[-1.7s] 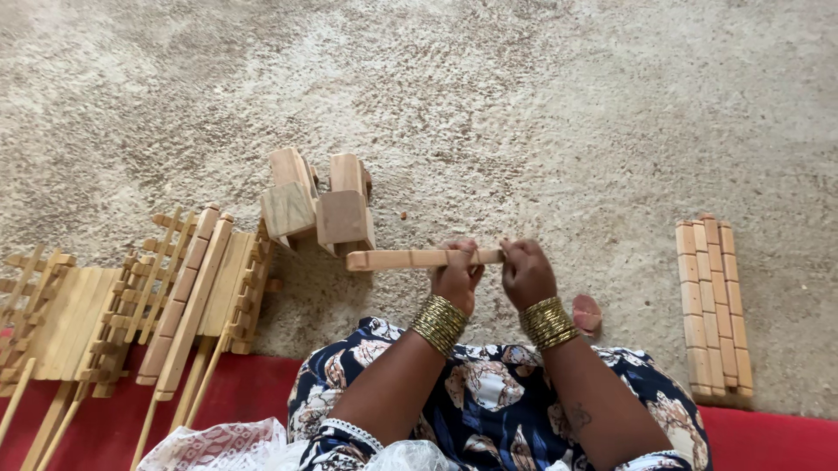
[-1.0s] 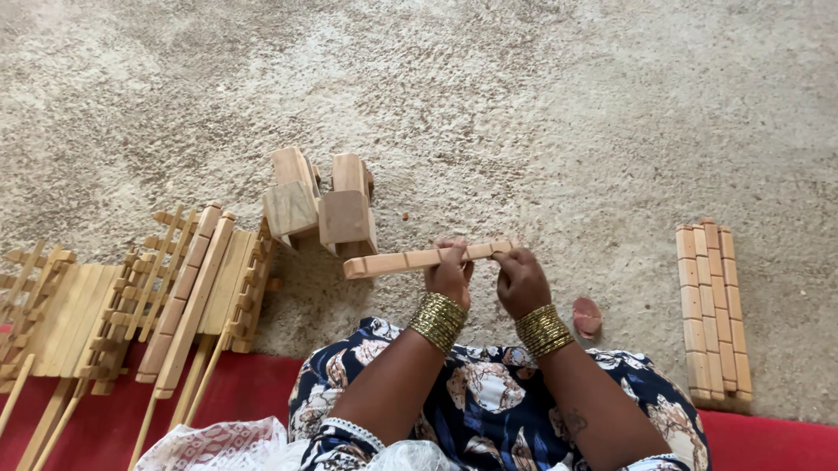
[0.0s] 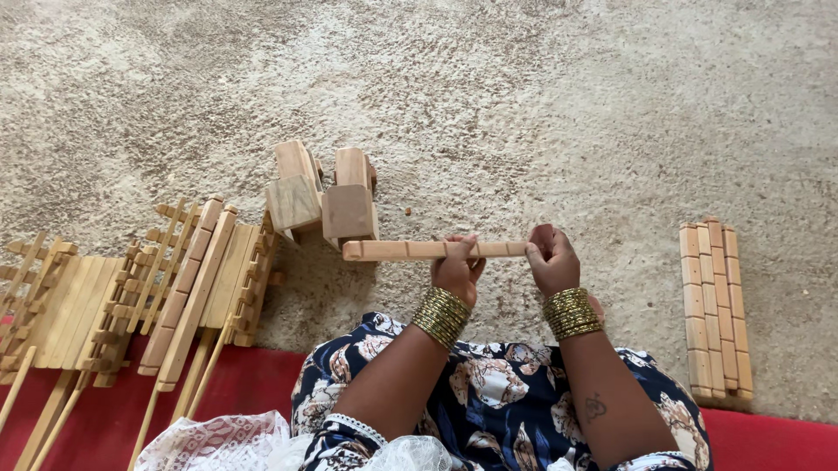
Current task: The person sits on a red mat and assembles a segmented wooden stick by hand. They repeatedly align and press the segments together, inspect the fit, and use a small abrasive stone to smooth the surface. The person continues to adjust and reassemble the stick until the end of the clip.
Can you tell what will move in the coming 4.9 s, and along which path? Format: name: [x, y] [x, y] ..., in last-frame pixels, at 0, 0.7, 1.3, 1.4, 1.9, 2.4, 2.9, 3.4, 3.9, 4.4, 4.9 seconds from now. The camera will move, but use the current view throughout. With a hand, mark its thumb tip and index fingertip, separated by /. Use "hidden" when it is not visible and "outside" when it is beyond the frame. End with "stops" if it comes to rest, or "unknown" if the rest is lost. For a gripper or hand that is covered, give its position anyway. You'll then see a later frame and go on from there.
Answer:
grooved wooden stick: [439, 250] [432, 250] [448, 258] [444, 255] [452, 255] [459, 259] [450, 252] [457, 255] [446, 253] stops
small reddish sandpaper disc: [542, 238] [529, 245] [538, 242] [529, 247] [507, 258] [510, 255] [493, 263] hidden hidden hidden [503, 259]
left hand: [472, 236]/[462, 243] [462, 230]/[451, 236] [492, 251]/[481, 249] [486, 244]/[476, 244] [489, 244]/[480, 242] [492, 250]/[486, 242] [472, 235]/[467, 240] [484, 248]/[479, 242] [462, 242]/[455, 234] [457, 238]/[455, 232] [459, 236]/[459, 233]
right hand: [532, 245]/[541, 234] [526, 250]/[529, 246] [527, 244]/[529, 239] [521, 251]/[521, 244] [504, 261]/[502, 254] [505, 266]/[501, 253] [489, 267]/[490, 265] [492, 264]/[472, 250] [505, 268]/[490, 248] [502, 261]/[487, 240] [520, 246]/[501, 240]

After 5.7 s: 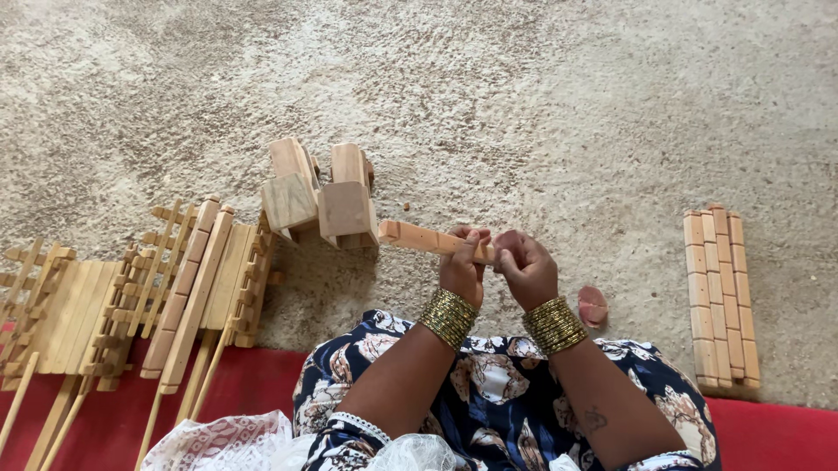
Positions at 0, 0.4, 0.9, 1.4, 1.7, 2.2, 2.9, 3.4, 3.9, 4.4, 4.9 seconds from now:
grooved wooden stick: [446, 245] [450, 247] [450, 246] [442, 243] [444, 237] [427, 242] [439, 248] [436, 244] [454, 248] [460, 252] [451, 247]
small reddish sandpaper disc: [505, 246] [513, 247] [507, 251] [500, 252] [499, 254] [511, 249] [530, 246] [515, 248] [514, 250] [523, 248] [511, 254]
left hand: [474, 234]/[473, 232] [476, 237]/[473, 235] [477, 238]/[476, 236] [474, 240]/[472, 235] [474, 239]/[469, 233] [446, 234]/[431, 229] [459, 247]/[446, 237] [445, 224]/[436, 224] [474, 254]/[467, 234] [481, 261]/[479, 246] [470, 238]/[464, 235]

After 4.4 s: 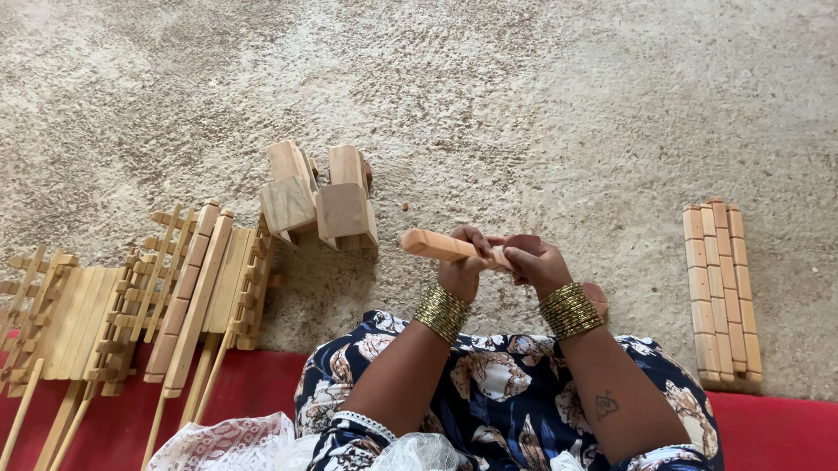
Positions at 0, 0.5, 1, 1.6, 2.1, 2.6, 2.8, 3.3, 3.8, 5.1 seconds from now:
grooved wooden stick: [460, 251] [451, 247] [461, 251] [467, 254] [423, 201] [439, 207] [502, 241] [521, 262] [529, 282] [525, 281]
small reddish sandpaper disc: [522, 246] [511, 252] [478, 269] [483, 263] [499, 254] [504, 245] [519, 235] [540, 233] [565, 221] [540, 228]
left hand: [481, 260]/[478, 245] [470, 237]/[463, 234] [475, 239]/[471, 238] [470, 236]/[474, 232] [441, 209]/[452, 209] [445, 219]/[457, 223] [504, 251]/[514, 252] [520, 281]/[525, 284] [522, 322]/[527, 276] [521, 315]/[521, 279]
right hand: [508, 252]/[506, 251] [500, 258]/[500, 254] [477, 267]/[468, 238] [478, 263]/[475, 241] [489, 251]/[491, 247] [520, 239]/[502, 236] [516, 239]/[495, 243] [553, 218]/[562, 202] [557, 208]/[571, 186] [550, 224]/[550, 207]

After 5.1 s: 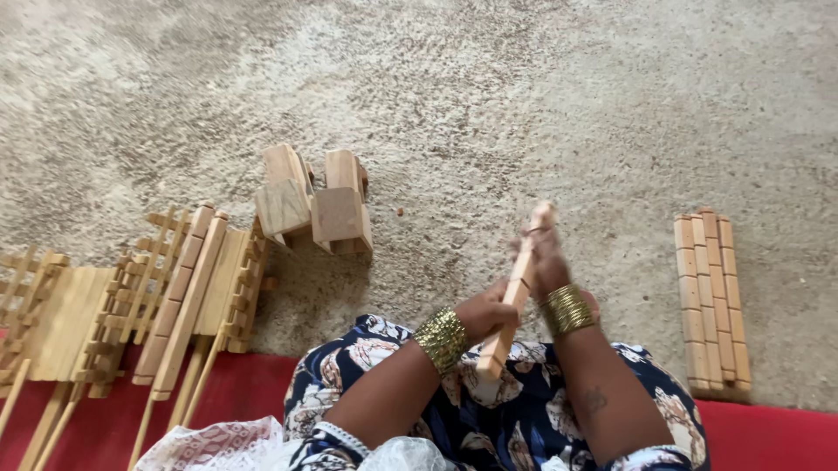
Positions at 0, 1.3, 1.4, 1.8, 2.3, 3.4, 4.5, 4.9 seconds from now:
grooved wooden stick: [519, 288] [500, 281] [519, 293] [506, 278] [533, 315] [497, 286] [528, 296] [497, 266]
small reddish sandpaper disc: [534, 235] [505, 250] [533, 236] [514, 242] [569, 228] [505, 240] [564, 225] [505, 245]
left hand: [514, 322]/[515, 286] [520, 291]/[505, 275] [532, 323]/[523, 290] [518, 302]/[511, 280] [540, 348]/[541, 326] [503, 297]/[504, 289] [531, 332]/[529, 313] [507, 292]/[512, 287]
right hand: [544, 231]/[544, 215] [501, 254]/[523, 237] [523, 241]/[520, 233] [515, 242]/[515, 234] [564, 229]/[564, 222] [506, 239]/[506, 234] [565, 224]/[549, 228] [504, 242]/[490, 250]

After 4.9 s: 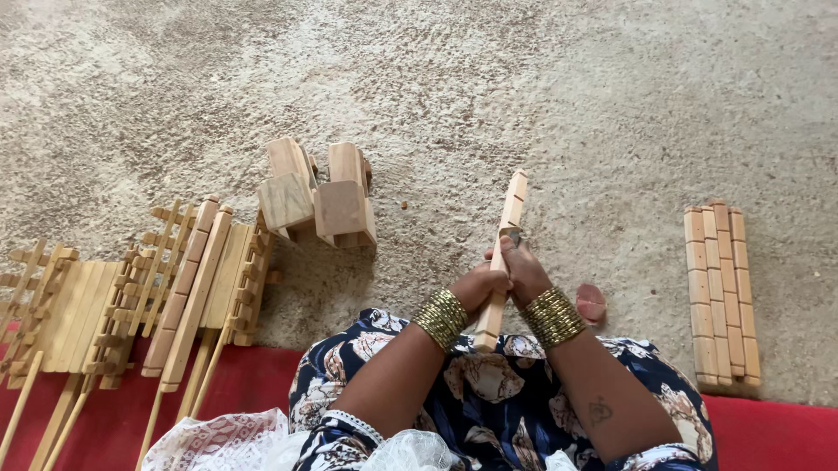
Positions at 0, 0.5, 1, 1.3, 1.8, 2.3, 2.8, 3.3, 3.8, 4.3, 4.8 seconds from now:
grooved wooden stick: [503, 259] [509, 256] [480, 232] [475, 231] [476, 240] [476, 245] [464, 237] stops
small reddish sandpaper disc: [511, 238] [562, 231] [505, 246] [507, 240] [504, 248] [505, 249] [500, 242] [501, 246] stops
left hand: [513, 285]/[518, 280] [475, 242]/[525, 243] [469, 225]/[494, 228] [467, 225]/[488, 223] [494, 234]/[492, 246] [495, 235]/[480, 258] [480, 224]/[471, 252] stops
right hand: [509, 235]/[495, 243] [567, 226]/[550, 227] [495, 242]/[488, 236] [499, 237]/[490, 236] [496, 253]/[496, 241] [496, 253]/[497, 246] [487, 247]/[495, 230] [488, 251]/[495, 239] [491, 252]/[498, 244] [495, 244]/[503, 240] [494, 248]/[496, 243]

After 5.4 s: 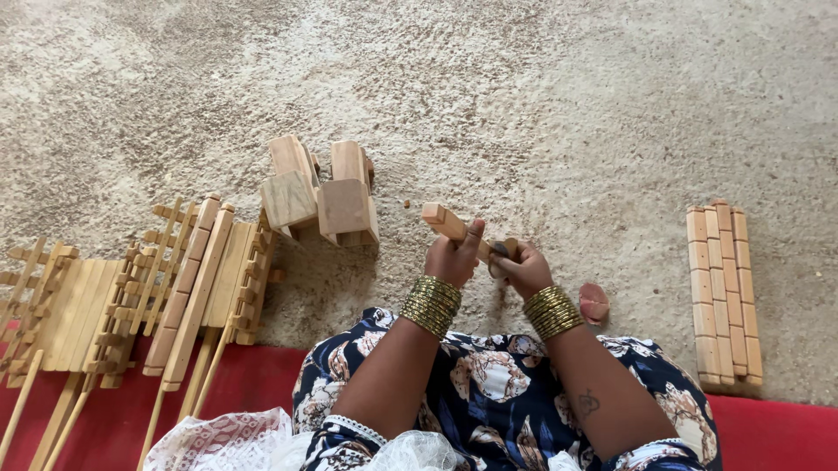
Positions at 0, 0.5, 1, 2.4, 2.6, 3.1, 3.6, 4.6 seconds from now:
small reddish sandpaper disc: [505, 249] [504, 251] [509, 250] [520, 245] [488, 237] [488, 242] [501, 244] hidden
left hand: [480, 223]/[477, 248] [475, 221]/[474, 244] [483, 228]/[474, 251] [483, 250]/[488, 234] [482, 245]/[487, 233] [466, 227]/[466, 220] [489, 236]/[488, 231] [477, 246]/[477, 235]
right hand: [492, 253]/[495, 246] [492, 254]/[492, 245] [497, 252]/[502, 244] [515, 244]/[512, 244] [499, 245]/[487, 234] [509, 254]/[493, 234] [504, 250]/[507, 228] [494, 262]/[493, 218]

